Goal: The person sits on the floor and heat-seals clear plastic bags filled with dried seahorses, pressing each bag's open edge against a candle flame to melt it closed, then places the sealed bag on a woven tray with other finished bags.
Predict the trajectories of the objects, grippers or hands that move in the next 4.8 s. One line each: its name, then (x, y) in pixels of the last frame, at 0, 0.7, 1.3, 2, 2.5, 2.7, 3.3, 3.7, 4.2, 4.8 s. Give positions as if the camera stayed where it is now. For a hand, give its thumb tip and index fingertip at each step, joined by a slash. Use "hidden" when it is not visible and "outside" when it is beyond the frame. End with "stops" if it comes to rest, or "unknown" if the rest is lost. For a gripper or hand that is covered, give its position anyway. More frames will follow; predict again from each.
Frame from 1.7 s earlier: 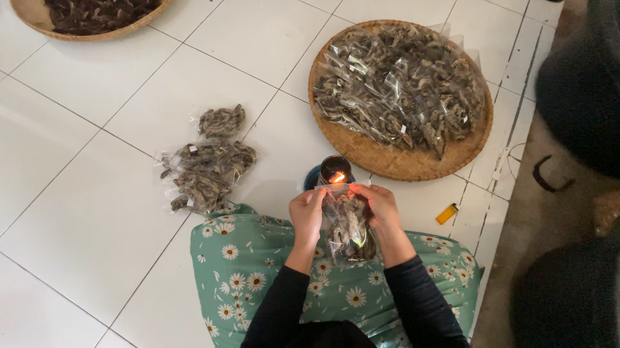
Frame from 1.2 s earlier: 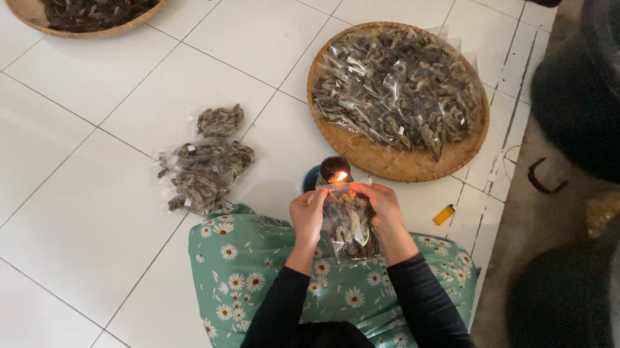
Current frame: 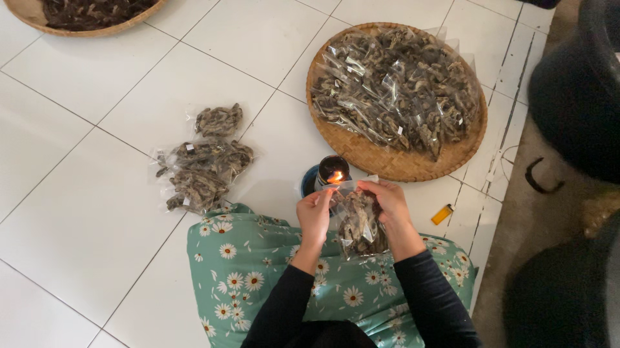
left hand: (330, 184)/(336, 183) (338, 181)/(343, 183) (342, 183)/(346, 182) (339, 183)/(345, 182) (339, 181)/(347, 180) (338, 182)/(346, 181) (332, 182)/(340, 181) (329, 183)/(337, 184) (324, 184)/(332, 183) (331, 199)/(339, 195)
right hand: (361, 179)/(359, 181) (368, 176)/(366, 180) (373, 178)/(372, 181) (374, 179)/(374, 182) (375, 178)/(375, 179) (375, 178)/(375, 180) (368, 177)/(368, 180) (366, 176)/(366, 179) (359, 175)/(358, 177) (374, 188)/(374, 187)

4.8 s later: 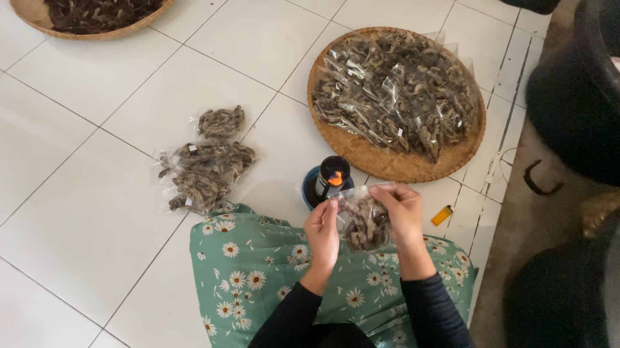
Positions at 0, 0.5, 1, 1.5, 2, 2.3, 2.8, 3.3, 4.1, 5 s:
clear plastic bag of dried seahorses: (365, 219) (375, 240) (386, 246) (394, 260) (396, 267) (390, 262) (370, 249) (360, 241) (292, 238) (216, 173)
left hand: (332, 200)/(339, 196) (343, 233)/(354, 225) (362, 254)/(361, 226) (400, 296)/(358, 240) (411, 323)/(374, 225) (405, 284)/(384, 246) (357, 220)/(366, 219) (351, 226)/(353, 213) (252, 214)/(280, 202) (150, 176)/(154, 168)
right hand: (375, 190)/(375, 189) (403, 230)/(407, 227) (423, 242)/(430, 239) (435, 264)/(440, 259) (417, 266)/(423, 262) (408, 267)/(415, 262) (396, 225)/(396, 220) (381, 218)/(380, 216) (402, 214)/(362, 204) (405, 129)/(437, 117)

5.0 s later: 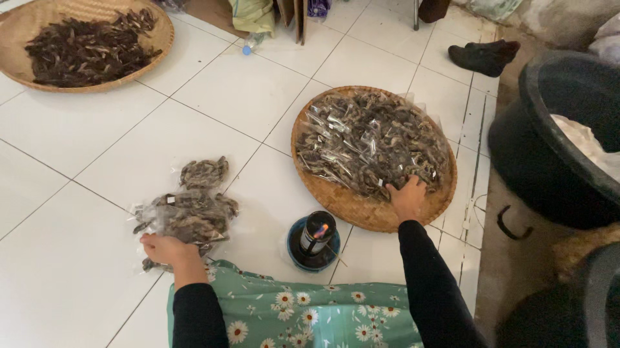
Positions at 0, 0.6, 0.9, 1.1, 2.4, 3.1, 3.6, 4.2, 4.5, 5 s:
clear plastic bag of dried seahorses: (197, 226) (252, 232) stops
clear plastic bag of dried seahorses: (399, 181) (420, 187) (416, 244) (388, 277) (340, 309) (342, 315) (346, 315) (344, 324) (355, 322) (354, 323)
left hand: (125, 231)/(130, 222) (157, 211)/(128, 213) (339, 263)/(301, 225) (398, 302)/(369, 235) (318, 280)/(315, 267) (325, 304)/(322, 282) (331, 308)/(332, 293) (326, 309)/(324, 304) (350, 313)/(351, 303) (343, 311)/(344, 313)
right hand: (382, 178)/(411, 168) (437, 168)/(440, 168) (459, 229)/(462, 230) (425, 268)/(427, 267) (370, 287)/(368, 281) (365, 305)/(367, 287) (363, 307)/(364, 287) (366, 309)/(368, 304) (365, 309)/(365, 304) (359, 317)/(359, 309)

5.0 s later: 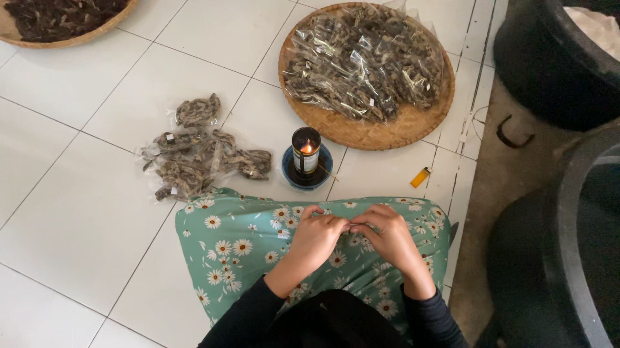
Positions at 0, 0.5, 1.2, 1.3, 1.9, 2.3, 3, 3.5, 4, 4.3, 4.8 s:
clear plastic bag of dried seahorses: (348, 232) (347, 234) (331, 235) (332, 234) (337, 233) (332, 231) (339, 239) (342, 243) stops
thin wooden stick: (328, 172) (328, 172) (328, 172) (328, 172) (328, 172) (328, 172) (336, 177) (352, 154) (346, 153) stops
left hand: (341, 227)/(342, 228) (341, 230)/(343, 231) (317, 229)/(310, 228) (315, 226)/(307, 226) (327, 225)/(328, 225) (319, 223)/(318, 222) (314, 248)/(315, 243) (317, 252)/(317, 247) stops
right hand: (354, 229)/(354, 222) (354, 227)/(354, 225) (355, 219)/(356, 218) (354, 219)/(355, 218) (343, 219)/(345, 218) (353, 211)/(353, 212) (332, 178)/(338, 166) (382, 147)/(377, 145) (383, 157)/(380, 156) (380, 152)/(377, 152) (380, 150)/(377, 150)

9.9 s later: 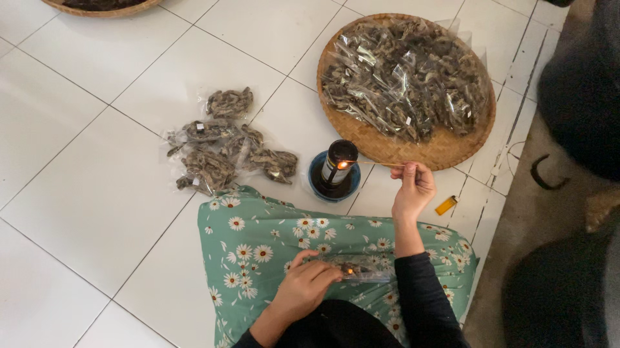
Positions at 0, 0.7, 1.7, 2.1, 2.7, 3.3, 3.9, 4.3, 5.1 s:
clear plastic bag of dried seahorses: (363, 269) (364, 268) (360, 240) (349, 248) (343, 243) (337, 229) (333, 230) stops
left hand: (334, 277)/(337, 275) (335, 276)/(337, 274) (349, 244)/(349, 237) (340, 247)/(343, 242) (334, 236)/(331, 234) (347, 206)/(342, 197) (339, 197)/(335, 199) (333, 197)/(330, 198) (328, 195)/(326, 198)
right hand: (411, 164)/(406, 163) (421, 164)/(415, 164) (366, 255)/(362, 227) (359, 244)/(359, 242) (378, 231)/(381, 229) (359, 199)/(359, 202) (354, 194)/(350, 194) (349, 198)/(345, 200) (344, 197)/(340, 199)

